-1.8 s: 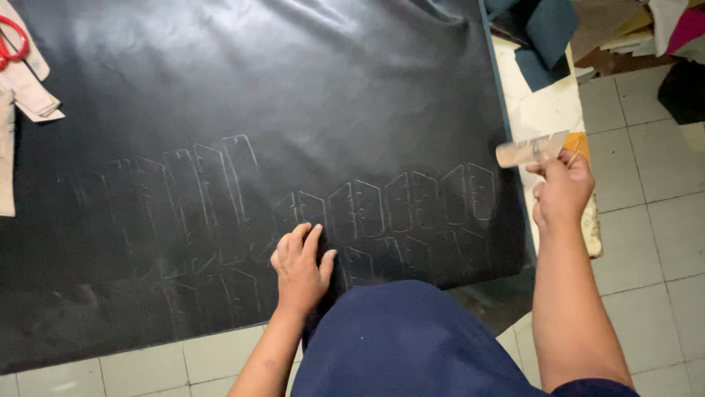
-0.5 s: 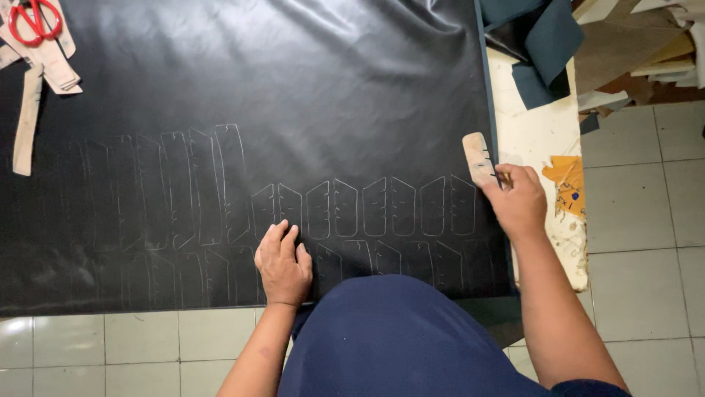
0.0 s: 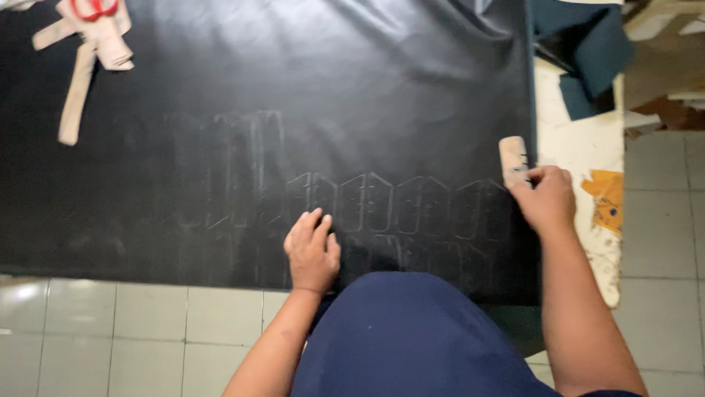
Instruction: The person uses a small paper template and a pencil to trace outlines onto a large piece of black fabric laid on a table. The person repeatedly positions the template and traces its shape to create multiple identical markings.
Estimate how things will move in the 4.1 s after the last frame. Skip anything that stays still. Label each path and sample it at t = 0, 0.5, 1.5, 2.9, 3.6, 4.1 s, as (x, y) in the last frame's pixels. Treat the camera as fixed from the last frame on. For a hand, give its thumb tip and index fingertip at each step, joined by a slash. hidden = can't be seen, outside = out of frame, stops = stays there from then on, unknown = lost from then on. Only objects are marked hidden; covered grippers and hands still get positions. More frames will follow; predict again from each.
small notched paper template: (513, 162) (430, 162) (312, 154) stops
left hand: (332, 237)/(327, 218) (314, 225)/(316, 215) (296, 173)/(303, 150) (302, 179)/(298, 148) stops
right hand: (512, 182)/(534, 176) (440, 173)/(443, 172) (323, 172)/(325, 158) stops

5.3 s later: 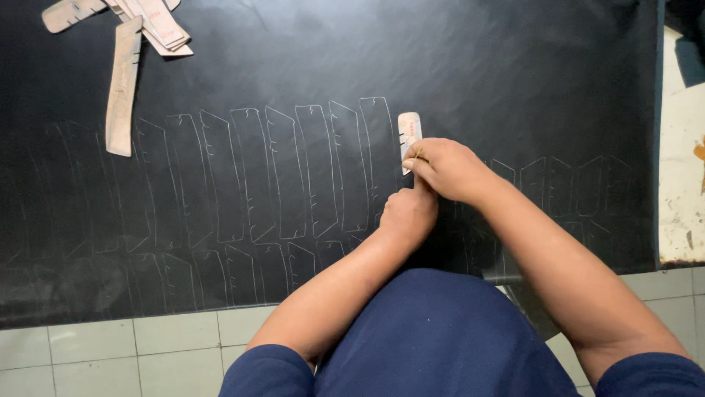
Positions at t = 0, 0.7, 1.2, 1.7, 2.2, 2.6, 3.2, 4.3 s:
short yellow pencil: (420, 158) (417, 159) (414, 148) (417, 131) (411, 123) (408, 109) (438, 128) (444, 152)
left hand: (427, 193)/(416, 174) (428, 192)/(420, 182) (430, 188)/(417, 166) (425, 186)/(424, 164) (414, 175)/(422, 158) (408, 166)/(418, 161) (404, 164)/(414, 158) (402, 173)/(400, 153)
right hand: (407, 161)/(409, 161) (407, 166)/(408, 165) (406, 156)/(406, 155) (404, 136)/(408, 136) (399, 126)/(403, 123) (398, 111)/(402, 113) (427, 128)/(427, 126) (430, 152)/(426, 149)

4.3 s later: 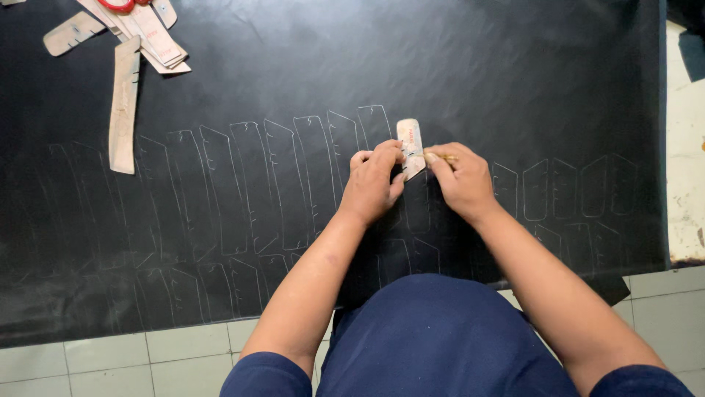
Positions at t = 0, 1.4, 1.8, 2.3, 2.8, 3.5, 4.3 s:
small notched paper template: (411, 148) (446, 136) (440, 134) (433, 142) stops
short yellow pencil: (445, 158) (456, 151) (465, 132) hidden hidden hidden hidden
left hand: (403, 179)/(400, 159) (401, 177)/(404, 151) (410, 159)/(414, 143) (406, 164)/(421, 151) (406, 166)/(421, 152) (425, 166)/(421, 148) (424, 165)/(422, 146)
right hand: (430, 158)/(427, 155) (452, 154)/(449, 145) (452, 155)/(457, 112) (448, 159)/(445, 120) (447, 161)/(446, 124) stops

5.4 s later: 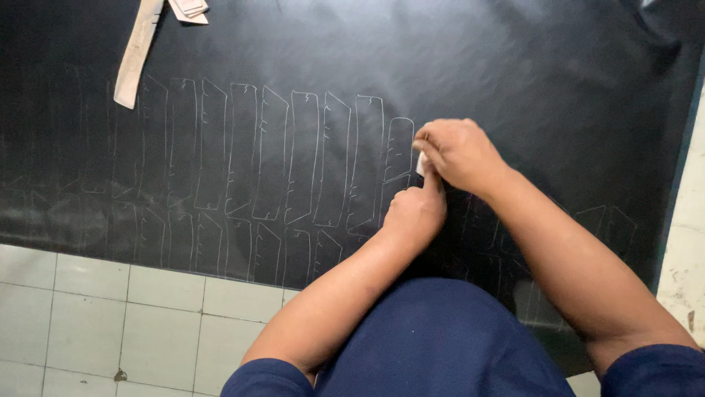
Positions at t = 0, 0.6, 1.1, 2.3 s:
small notched paper template: (423, 160) (433, 146) (433, 148) (432, 152)
short yellow pencil: (422, 139) (456, 125) (453, 149) (457, 189)
left hand: (437, 192)/(422, 159) (434, 188)/(433, 165) (429, 179)/(431, 169) (415, 170)/(422, 167)
right hand: (415, 141)/(420, 141) (447, 127)/(450, 125) (453, 151)/(452, 148) (449, 192)/(449, 187)

